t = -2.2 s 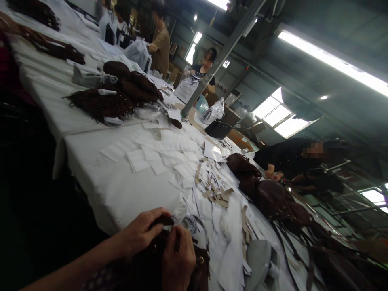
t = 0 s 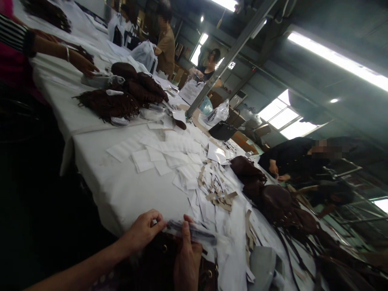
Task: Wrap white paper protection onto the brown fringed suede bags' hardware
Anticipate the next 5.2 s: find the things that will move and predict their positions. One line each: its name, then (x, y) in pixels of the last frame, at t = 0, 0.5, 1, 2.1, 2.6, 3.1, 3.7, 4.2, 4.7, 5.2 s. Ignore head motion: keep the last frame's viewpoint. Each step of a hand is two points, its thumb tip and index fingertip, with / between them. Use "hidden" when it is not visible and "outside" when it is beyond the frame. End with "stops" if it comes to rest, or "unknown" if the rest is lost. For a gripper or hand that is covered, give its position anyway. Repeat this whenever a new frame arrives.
brown suede bag with gold eyelets: (170, 264) (170, 264) (174, 265) outside outside outside outside outside outside outside
folded strap wrapped in white paper: (189, 231) (188, 229) (187, 234) (189, 252) (210, 276) outside outside outside outside outside
left hand: (167, 221)/(162, 226) (160, 219)/(154, 225) (160, 222)/(157, 220) (157, 236)/(155, 237) (186, 246)/(194, 226) outside outside outside outside outside
right hand: (185, 222)/(185, 216) (197, 225)/(193, 216) (194, 239)/(200, 226) (244, 281)/(241, 266) outside/(241, 269) outside outside outside outside outside/(221, 278)

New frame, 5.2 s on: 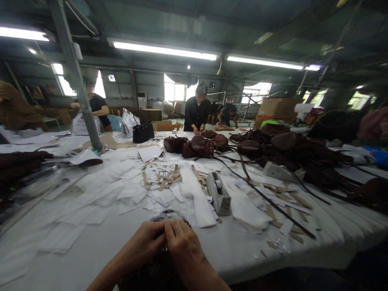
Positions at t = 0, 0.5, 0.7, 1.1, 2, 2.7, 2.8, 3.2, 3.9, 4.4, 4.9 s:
brown suede bag with gold eyelets: (159, 272) (159, 276) (159, 277) (168, 270) (173, 257) stops
folded strap wrapped in white paper: (161, 235) (156, 237) (151, 236) (153, 229) (157, 236) (152, 231) (151, 231) (157, 235) (154, 242) (150, 240) (145, 236)
left hand: (172, 232)/(171, 242) (146, 241)/(146, 250) (139, 239)/(136, 250) (146, 232)/(144, 241) (151, 237)/(158, 236) (150, 233)/(151, 240) (147, 233)/(149, 240) (156, 241)/(158, 243) (147, 249)/(153, 244) (147, 241)/(154, 239) (143, 234)/(151, 239)
right hand: (172, 234)/(164, 224) (175, 229)/(166, 221) (166, 230)/(162, 221) (152, 232)/(156, 228) (156, 237)/(165, 226) (156, 239)/(159, 237) (155, 240)/(156, 240) (154, 240)/(152, 234) (155, 240)/(150, 247) (158, 229)/(161, 249) (154, 195)/(153, 194)

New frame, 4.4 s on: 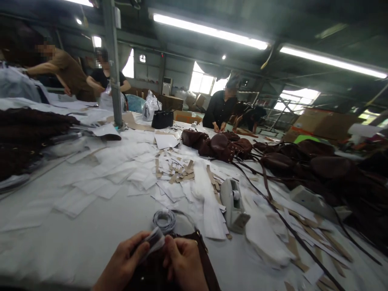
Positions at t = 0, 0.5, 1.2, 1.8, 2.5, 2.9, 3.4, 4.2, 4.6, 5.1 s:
folded strap wrapped in white paper: (154, 241) (148, 231) (147, 228) (134, 226) (135, 230) (137, 231) (136, 234) (132, 232) stops
tan cardboard strip: hidden hidden (169, 172) (146, 231) (148, 231) (147, 243) (147, 263) (135, 268) (143, 257) (145, 257)
left hand: (151, 242)/(158, 240) (147, 230)/(154, 235) (146, 227)/(152, 233) (130, 221)/(137, 230) (131, 229)/(140, 233) (134, 231)/(143, 230) (131, 232)/(140, 233) (127, 231)/(135, 233) stops
right hand: (166, 233)/(165, 256) (163, 187)/(163, 186) (171, 175)/(173, 180) (154, 231)/(150, 238) (152, 230)/(150, 237) (145, 236)/(141, 244) (139, 244)/(138, 262) (129, 249)/(130, 262) (137, 251)/(142, 266) (136, 262)/(142, 260)

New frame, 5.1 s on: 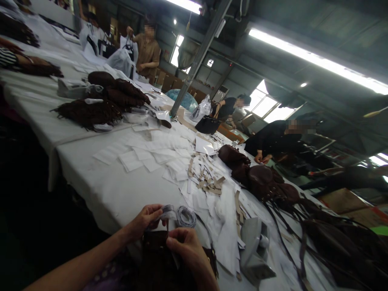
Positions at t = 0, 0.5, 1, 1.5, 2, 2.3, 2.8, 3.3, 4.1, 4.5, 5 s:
folded strap wrapped in white paper: (167, 213) (167, 213) (162, 207) (160, 205) (163, 207) (163, 207) (163, 206) (164, 204) (163, 204) (166, 208) (170, 212)
tan cardboard strip: (172, 241) (173, 240) (169, 237) (167, 228) (161, 229) (155, 226) (216, 202) (235, 217) hidden hidden hidden
tan cardboard strip: hidden hidden hidden hidden hidden hidden hidden hidden (181, 220) (169, 209) (169, 210)
left hand: (164, 210)/(167, 216) (165, 211)/(167, 218) (161, 205)/(163, 210) (159, 202)/(161, 207) (163, 203)/(163, 210) (163, 203)/(163, 209) (161, 203)/(163, 208) (161, 207)/(163, 211) (162, 203)/(164, 207) (164, 207)/(167, 208) (168, 210)/(166, 217)
right hand: (166, 240)/(167, 241) (169, 241)/(170, 244) (173, 225)/(163, 231) (170, 250)/(172, 230) (162, 240)/(161, 229) (160, 233)/(159, 219) (233, 216)/(229, 210) (248, 199)/(249, 205) (194, 231)/(190, 236) (178, 220)/(174, 225) (174, 230)/(175, 219)

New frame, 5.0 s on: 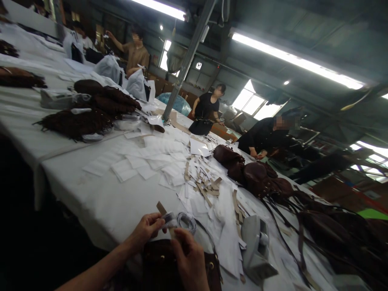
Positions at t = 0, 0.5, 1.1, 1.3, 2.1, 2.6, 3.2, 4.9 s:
folded strap wrapped in white paper: (168, 220) (169, 230) (168, 228) (168, 229) (169, 233) (168, 225) (162, 226) hidden
left hand: (166, 219)/(164, 226) (171, 229)/(174, 230) (168, 223)/(166, 234) (168, 226)/(163, 235) (166, 236)/(164, 244) (167, 223)/(169, 231) (164, 216)/(164, 225) unknown
right hand: (173, 240)/(173, 228) (173, 224)/(167, 228) (171, 216)/(168, 216) (171, 217)/(168, 218) (176, 224)/(174, 230) (176, 226)/(169, 230) (171, 229)/(163, 225) (274, 261)/(269, 267)

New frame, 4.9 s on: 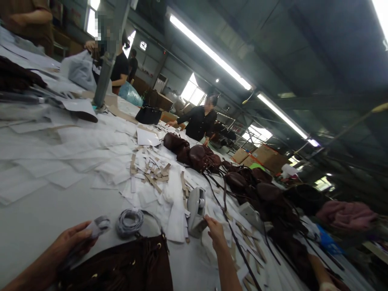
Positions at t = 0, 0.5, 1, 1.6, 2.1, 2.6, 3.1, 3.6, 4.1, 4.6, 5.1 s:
folded strap wrapped in white paper: hidden (96, 228) (96, 227) (96, 226) (94, 223) (93, 225) (96, 223) (91, 218) (94, 217) stops
piece of clear tape: (204, 215) (205, 222) (201, 229) (104, 231) (98, 223) (98, 224) (98, 222) hidden hidden hidden hidden
right hand: (206, 213)/(203, 218) (208, 223)/(206, 226) (203, 226)/(201, 237) (107, 232)/(106, 240) (99, 223)/(96, 236) (100, 223)/(97, 230) (103, 221)/(100, 226) (104, 216)/(107, 209) (99, 217)/(106, 208) (101, 216)/(107, 215) (101, 220)/(94, 225)

